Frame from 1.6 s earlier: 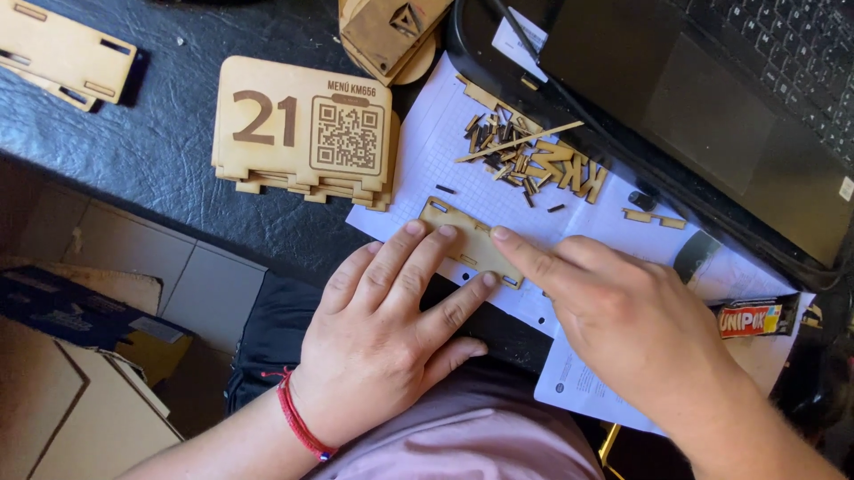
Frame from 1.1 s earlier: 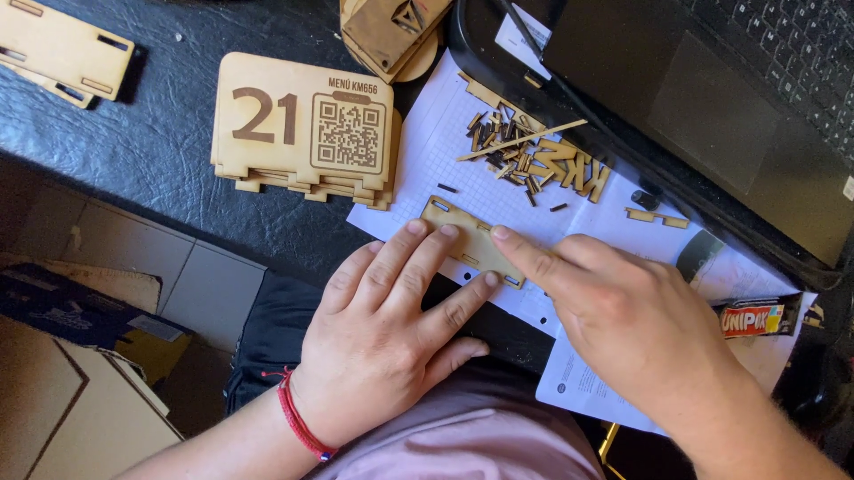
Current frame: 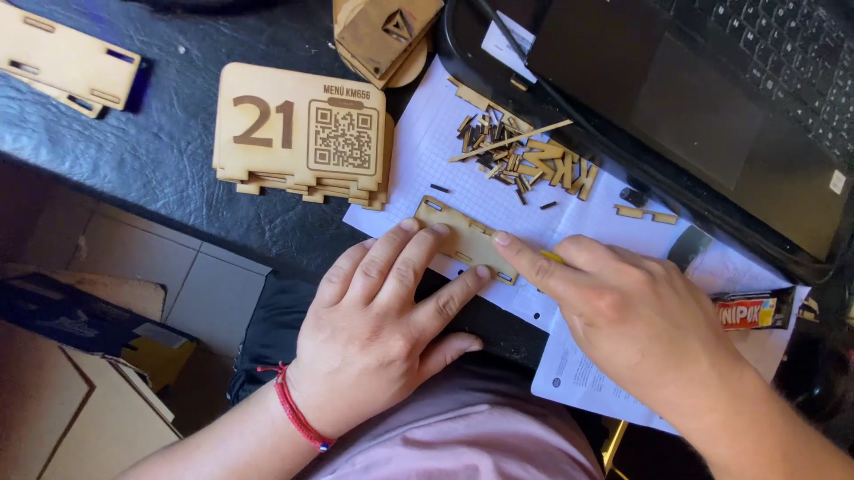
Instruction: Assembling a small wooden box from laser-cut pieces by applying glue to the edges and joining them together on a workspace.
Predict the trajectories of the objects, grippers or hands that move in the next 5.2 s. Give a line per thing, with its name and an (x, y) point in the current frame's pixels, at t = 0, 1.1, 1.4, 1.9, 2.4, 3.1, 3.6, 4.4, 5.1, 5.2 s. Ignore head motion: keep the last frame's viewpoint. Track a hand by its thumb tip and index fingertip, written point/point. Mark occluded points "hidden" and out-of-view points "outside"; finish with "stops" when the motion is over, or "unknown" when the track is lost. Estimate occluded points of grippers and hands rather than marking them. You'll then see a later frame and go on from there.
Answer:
slotted wooden plate: (468, 240) (487, 257) (488, 244) (487, 240) (483, 240) (482, 243) (488, 242) (486, 236) (453, 169) (447, 164)
yellow utility knife: (551, 256) hidden hidden hidden hidden hidden hidden hidden (516, 227) (514, 230)
left hand: (485, 340)/(484, 268) (426, 258)/(446, 205) (423, 253)/(443, 199) (425, 236)/(442, 203) (429, 239)/(443, 199) (425, 244)/(439, 203) (426, 241)/(441, 199) (423, 243)/(448, 198) (370, 191)/(376, 202) (357, 183)/(371, 208)
right hand: (569, 288)/(501, 241) (644, 307)/(599, 258) (608, 300)/(579, 265) (583, 279)/(529, 233) (569, 278)/(519, 232) (596, 303)/(543, 253) (561, 312)/(514, 268) (561, 309)/(524, 263) (564, 270)/(524, 237) (568, 270)/(523, 244)

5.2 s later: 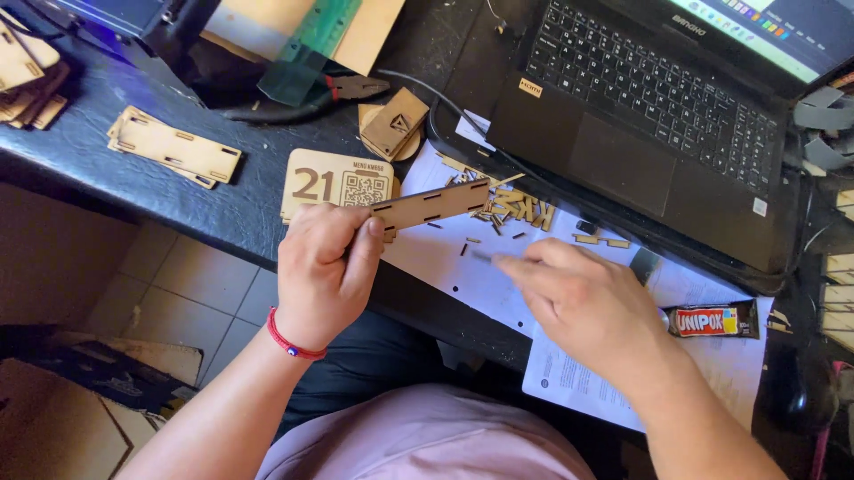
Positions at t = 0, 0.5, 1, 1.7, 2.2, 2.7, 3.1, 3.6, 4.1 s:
slotted wooden plate: (430, 207) (422, 203) (409, 207) (397, 216) (400, 223) (403, 201) (433, 230) (549, 343) outside
yellow utility knife: (488, 257) (535, 268) (487, 331) (447, 321) (434, 353) (490, 276) (531, 232) (664, 384) outside
left hand: (372, 220)/(381, 239) (361, 212)/(373, 248) (349, 218)/(368, 243) (332, 231)/(359, 234) (343, 238)/(361, 249) (371, 232)/(386, 243) (379, 251)/(394, 278) (458, 346)/(428, 371) outside/(625, 444)
right hand: (532, 285)/(497, 267) (530, 277)/(506, 243) (494, 331)/(467, 292) (415, 342)/(433, 257) (410, 372)/(418, 283) (463, 284)/(441, 282) (499, 232)/(471, 219) (608, 360)/(620, 405) outside

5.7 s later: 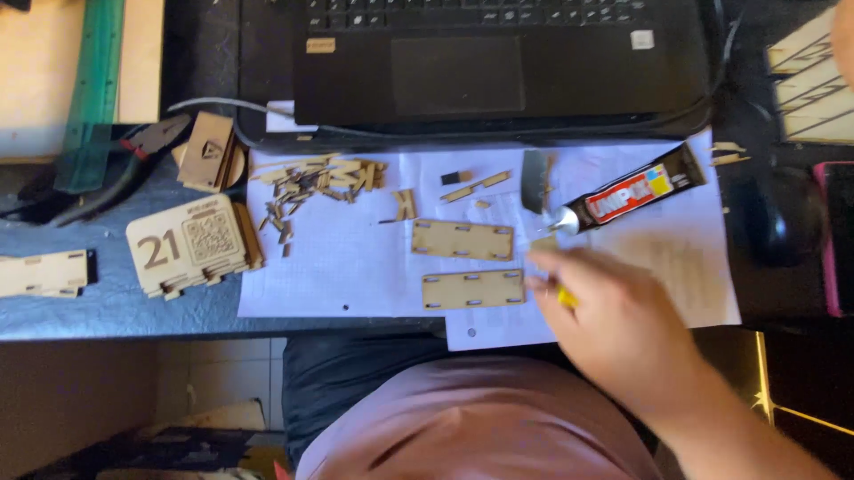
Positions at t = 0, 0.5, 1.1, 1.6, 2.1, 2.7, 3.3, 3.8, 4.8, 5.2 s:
slotted wooden plate: (462, 240) (462, 240) (479, 290) (499, 350) (400, 260) (435, 251) (453, 229) (450, 240) (465, 241) (472, 241)
yellow utility knife: (566, 296) (514, 283) (495, 250) (590, 378) (550, 320) (548, 302) (610, 364) (592, 340) (432, 251) (366, 215)
UNIPOX glue tube: (628, 195) (628, 195) (628, 195) (628, 195) (628, 195) (628, 195) (628, 195) (628, 195) (628, 195) (604, 198)
right hand: (529, 287)/(526, 254) (489, 292)/(485, 246) (489, 256)/(489, 244) (539, 345)/(533, 353) (532, 324)/(518, 271) (533, 303)/(505, 257) (563, 346)/(559, 315) (606, 335)/(558, 300) (353, 229)/(313, 231) (627, 220)/(606, 200)

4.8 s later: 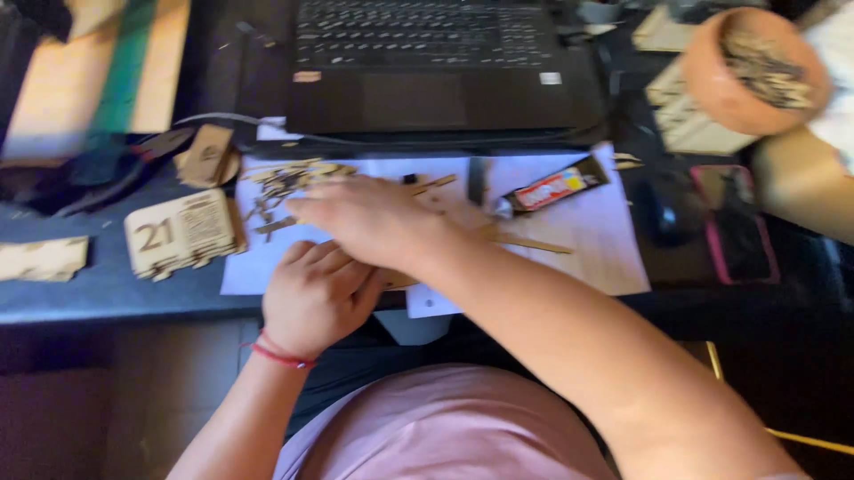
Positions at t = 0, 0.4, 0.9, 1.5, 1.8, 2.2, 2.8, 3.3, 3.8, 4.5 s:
yellow utility knife: (392, 228) (339, 200) stops
UNIPOX glue tube: (550, 188) (532, 200) (542, 193) (554, 188) (554, 188) (554, 188) (554, 188) (561, 183) stops
thin wooden stick: (531, 244) (531, 244) (531, 244) (529, 241) (527, 241) (525, 238) (526, 239) (525, 241) (529, 237) (514, 229)
left hand: (382, 270)/(370, 270) (386, 274)/(382, 264) (388, 262)/(387, 259) (475, 188)/(471, 195) (504, 181)/(515, 186) (451, 190)/(476, 185) (463, 173)/(455, 173) (529, 194)/(528, 208) (518, 195)/(523, 203) (527, 206)/(521, 203)
right hand: (329, 214)/(295, 216) (546, 208)/(528, 193) (543, 204)/(523, 201) (543, 253)/(541, 236) (546, 248)/(543, 246) (547, 245)/(543, 242) (543, 245)/(540, 242) (530, 256)/(528, 236) (544, 247)/(537, 240) (528, 238)/(522, 232)

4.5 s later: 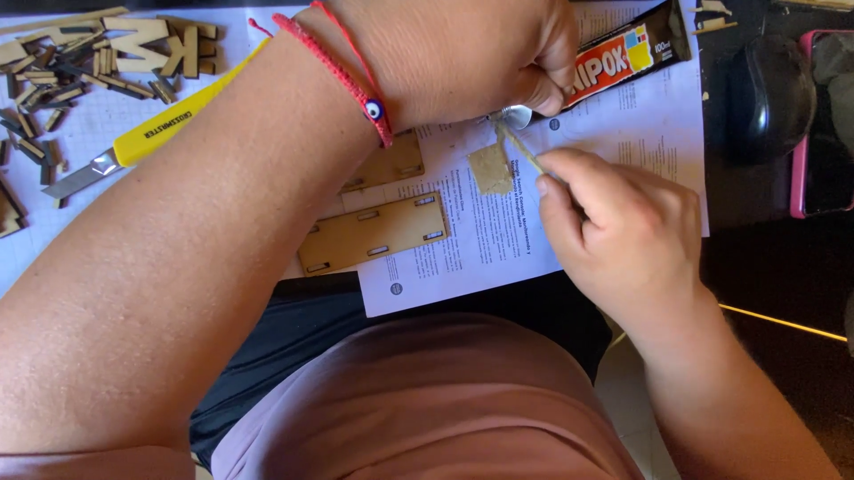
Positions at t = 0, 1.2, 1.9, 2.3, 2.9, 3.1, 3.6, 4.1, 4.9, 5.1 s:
thin wooden stick: (534, 160) (514, 139) (514, 138) (505, 142) (507, 152) (506, 153) (505, 160) (514, 158) (507, 176) (518, 174)
left hand: (554, 109)/(541, 101) (555, 106)/(542, 114) (553, 106)/(511, 115) (551, 104)/(512, 114) (552, 106)/(515, 114) (552, 105)/(518, 115) (559, 104)/(521, 113) (555, 105)/(547, 111) (548, 109)/(531, 116) (550, 108)/(531, 118)
right hand: (555, 173)/(545, 162) (549, 143)/(527, 139) (552, 146)/(528, 141) (553, 156)/(517, 144) (538, 167)/(518, 148) (542, 169)/(518, 152) (537, 175)/(518, 157) (550, 166)/(536, 162) (527, 194)/(526, 187) (544, 189)/(541, 190)

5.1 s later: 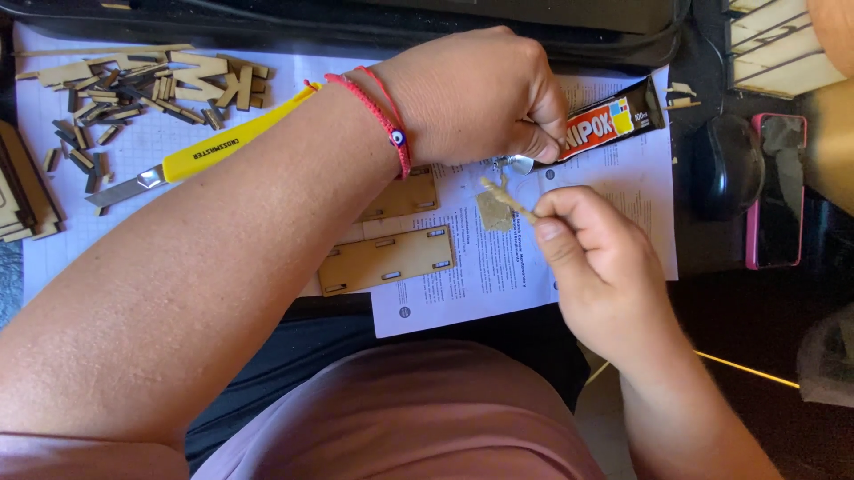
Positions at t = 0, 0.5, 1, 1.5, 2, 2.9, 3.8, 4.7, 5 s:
UNIPOX glue tube: (591, 127) (590, 128) (588, 126) (588, 127) (588, 127) (585, 125) (615, 125) (595, 127) (592, 127)
thin wooden stick: (520, 209) (526, 209) (526, 204) (525, 209) (503, 225) (517, 217) (517, 200) (521, 195) (520, 192)
left hand: (553, 155)/(535, 163) (547, 145)/(534, 165) (546, 148)/(519, 162) (549, 148)/(519, 159) (547, 148)/(516, 159) (539, 142)/(527, 162) (594, 92)/(592, 113) (591, 112)/(595, 113) (584, 109)/(591, 112)
right hand: (545, 224)/(540, 225) (546, 219)/(538, 221) (536, 218)/(531, 213) (533, 224)/(523, 202) (509, 240)/(505, 213) (523, 236)/(514, 203) (534, 228)/(523, 191) (529, 223)/(529, 192) (531, 224)/(531, 190)

